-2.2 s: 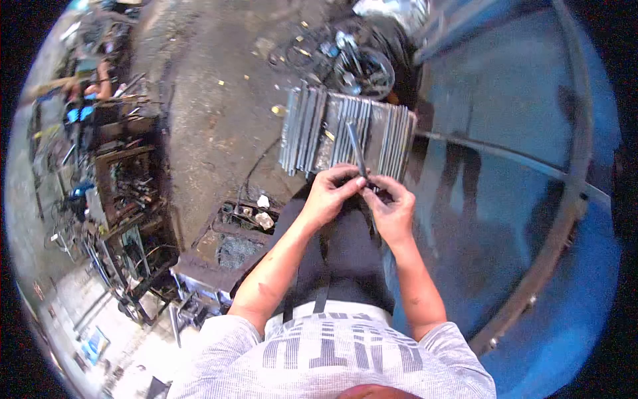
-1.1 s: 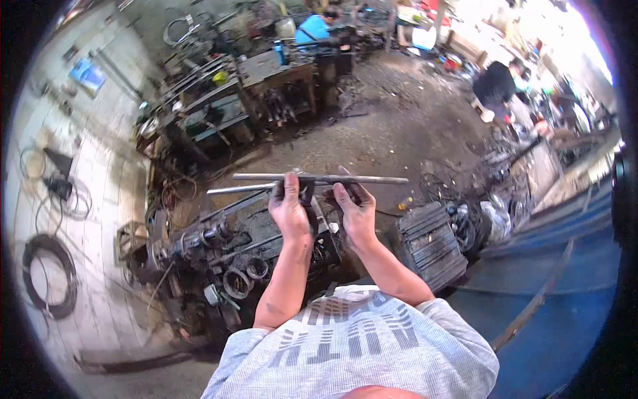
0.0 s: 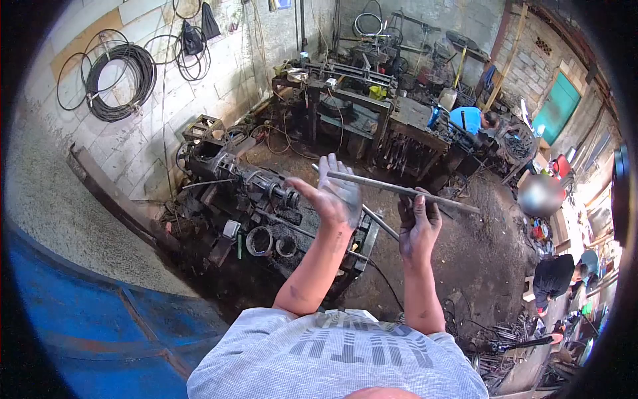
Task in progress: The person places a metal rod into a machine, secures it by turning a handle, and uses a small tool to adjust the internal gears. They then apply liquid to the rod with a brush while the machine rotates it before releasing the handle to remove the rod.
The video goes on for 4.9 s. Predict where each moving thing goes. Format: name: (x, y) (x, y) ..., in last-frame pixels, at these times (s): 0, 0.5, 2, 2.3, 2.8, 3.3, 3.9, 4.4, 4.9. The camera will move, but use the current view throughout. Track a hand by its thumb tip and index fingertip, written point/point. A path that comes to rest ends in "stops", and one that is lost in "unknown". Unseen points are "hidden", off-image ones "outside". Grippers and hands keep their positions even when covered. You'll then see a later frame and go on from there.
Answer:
short straight metal rod: (404, 191) (396, 196) (394, 289) (399, 249) (396, 240) (395, 237) (382, 227) (356, 223) (342, 217)
long shiny steel T-handle: (361, 206) (361, 206) (361, 206) (361, 206) (363, 224) (362, 224) (363, 214) (363, 214) (359, 194)
left hand: (289, 175)/(326, 156) (378, 196)/(375, 187) (327, 264)/(326, 261) (339, 203)/(335, 203) (351, 199)/(344, 200) (347, 201)/(340, 202) (330, 217)/(327, 223) (319, 211)/(322, 213) (318, 205)/(319, 207)
right hand: (421, 198)/(418, 191) (402, 203)/(401, 195) (398, 292)/(395, 294) (401, 254)/(398, 254) (392, 245)/(388, 245) (390, 242)/(387, 242) (377, 231)/(373, 233) (381, 233)/(369, 238) (405, 247)/(410, 240)

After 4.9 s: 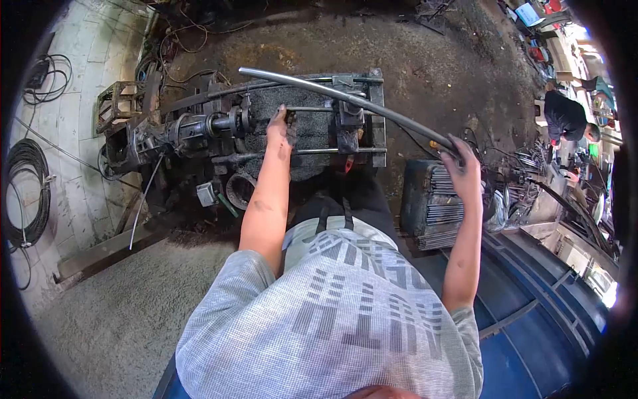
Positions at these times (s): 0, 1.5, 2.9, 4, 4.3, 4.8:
long shiny steel T-handle: (354, 101) (346, 115) (346, 115) (336, 109) (338, 105) (343, 101)
left hand: (283, 106)/(286, 108) (281, 112)/(284, 113) (287, 109)/(290, 105) (278, 153)/(276, 155) (272, 143)/(269, 145) (269, 140)/(268, 143)
right hand: (448, 153)/(452, 137) (409, 183)/(408, 172) (441, 242)/(424, 221) (386, 58)/(390, 53) (387, 57)/(390, 51) (391, 59)/(391, 47)

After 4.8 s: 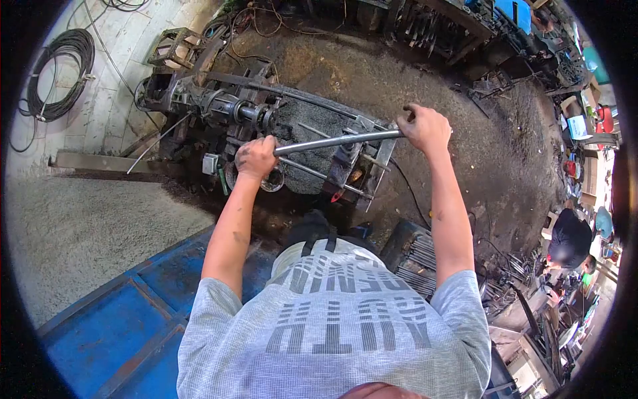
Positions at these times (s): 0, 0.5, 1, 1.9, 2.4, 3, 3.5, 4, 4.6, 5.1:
long shiny steel T-handle: (344, 140) (344, 140) (344, 140) (337, 134) (349, 149) (343, 142) (332, 144) stops
long thin bent metal tool: (158, 141) (158, 141) (158, 141) (158, 141) (158, 141) (158, 141) (158, 141) (161, 143) (153, 145) (156, 118)
left hand: (273, 144)/(271, 146) (273, 143)/(271, 145) (270, 131)/(267, 144) (268, 119)/(268, 126) (281, 132)/(275, 139) (276, 155)/(270, 143) (222, 165)/(221, 155) (153, 146)/(150, 138) (140, 154)/(124, 143) (133, 112)/(135, 109)
right hand: (403, 119)/(410, 109) (401, 121)/(410, 112) (410, 118)/(416, 113) (413, 124)/(418, 126) (426, 140)/(425, 133) (321, 152)/(326, 135) (249, 157)/(251, 146) (161, 139)/(167, 145) (142, 140)/(142, 139) (148, 109)/(149, 109)

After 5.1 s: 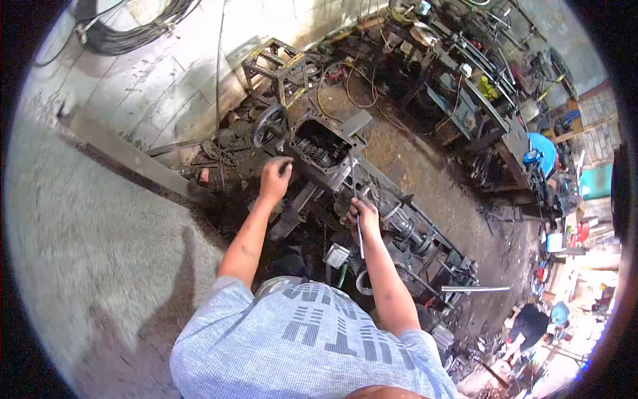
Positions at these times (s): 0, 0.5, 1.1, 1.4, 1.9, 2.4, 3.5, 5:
long thin bent metal tool: (358, 214) (332, 188) (323, 188) (325, 182) (320, 188) (341, 187) (351, 195) (348, 177)
dark metal handwheel: (269, 127) (273, 120) (275, 118) (275, 118) (273, 119) (276, 111) (279, 120) (270, 120)
left hand: (290, 165)/(289, 159) (281, 103)/(282, 101) (288, 113)/(286, 101) (289, 114)/(288, 102) (287, 117)/(286, 105) (288, 104)/(288, 95) (292, 113)/(297, 103) (272, 121)/(274, 115)
right hand: (354, 199)/(351, 197) (329, 180)/(336, 169) (321, 177)/(327, 171) (323, 170)/(324, 167) (315, 183)/(327, 175) (342, 197)/(346, 188) (356, 208)/(359, 203) (354, 188)/(356, 179)

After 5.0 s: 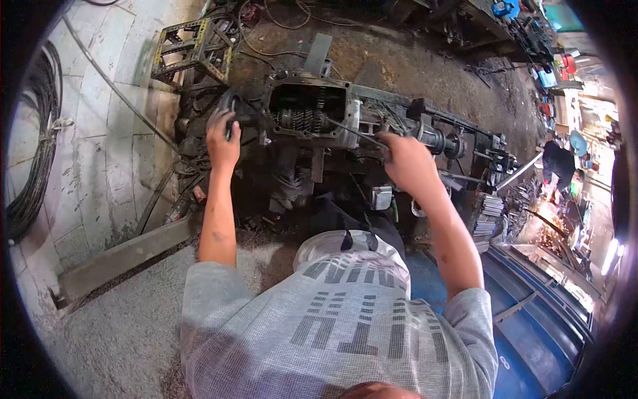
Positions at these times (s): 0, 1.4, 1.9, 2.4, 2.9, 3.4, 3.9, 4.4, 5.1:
short straight metal rod: hidden (505, 170) (505, 170) (504, 167) (506, 162) (492, 157) (487, 156) (483, 154) (482, 153)
long shiny steel T-handle: (520, 171) (520, 171) (520, 172) (517, 170) (517, 169) (507, 173) (504, 179) stops
long thin bent metal tool: (379, 144) (383, 204) (387, 198) stops
green switch lever: (395, 209) (395, 209) (395, 209) (398, 210) (427, 208) hidden hidden hidden hidden
sliding steel vise carriage: (495, 164) (495, 164) (492, 165) (492, 165) (489, 163) (483, 159) (482, 164) stops
left hand: (235, 122)/(232, 113) (420, 189)/(412, 171) (396, 219)/(390, 215) (392, 219)/(394, 218) (445, 203)/(432, 200) (454, 125)/(447, 121) stops
right hand: (392, 153)/(387, 139) (478, 206)/(475, 198) (519, 171)/(519, 165) (518, 167)/(518, 164) (515, 186)/(521, 178) (517, 155)/(510, 149) (510, 154)/(503, 152) (506, 152)/(498, 150) (505, 152)/(497, 150)

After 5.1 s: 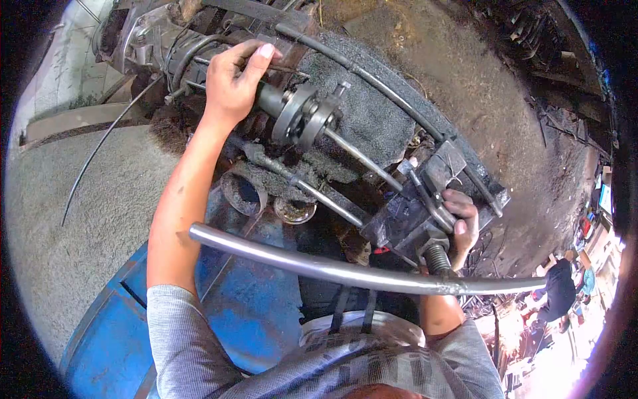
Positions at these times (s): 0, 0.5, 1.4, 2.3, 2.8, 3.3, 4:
long shiny steel T-handle: (394, 282) (393, 281) (393, 280) (398, 281) (399, 287) (395, 281) (380, 284)
sliding steel vise carriage: (421, 207) (419, 205) (420, 198) (425, 208) (427, 234) (425, 220) (417, 192)
right hand: (458, 225)/(445, 205) (459, 223)/(444, 206) (460, 223)/(445, 206) (458, 224)/(445, 205) (433, 224)/(427, 205) (455, 225)/(443, 204) (455, 235)/(446, 211)

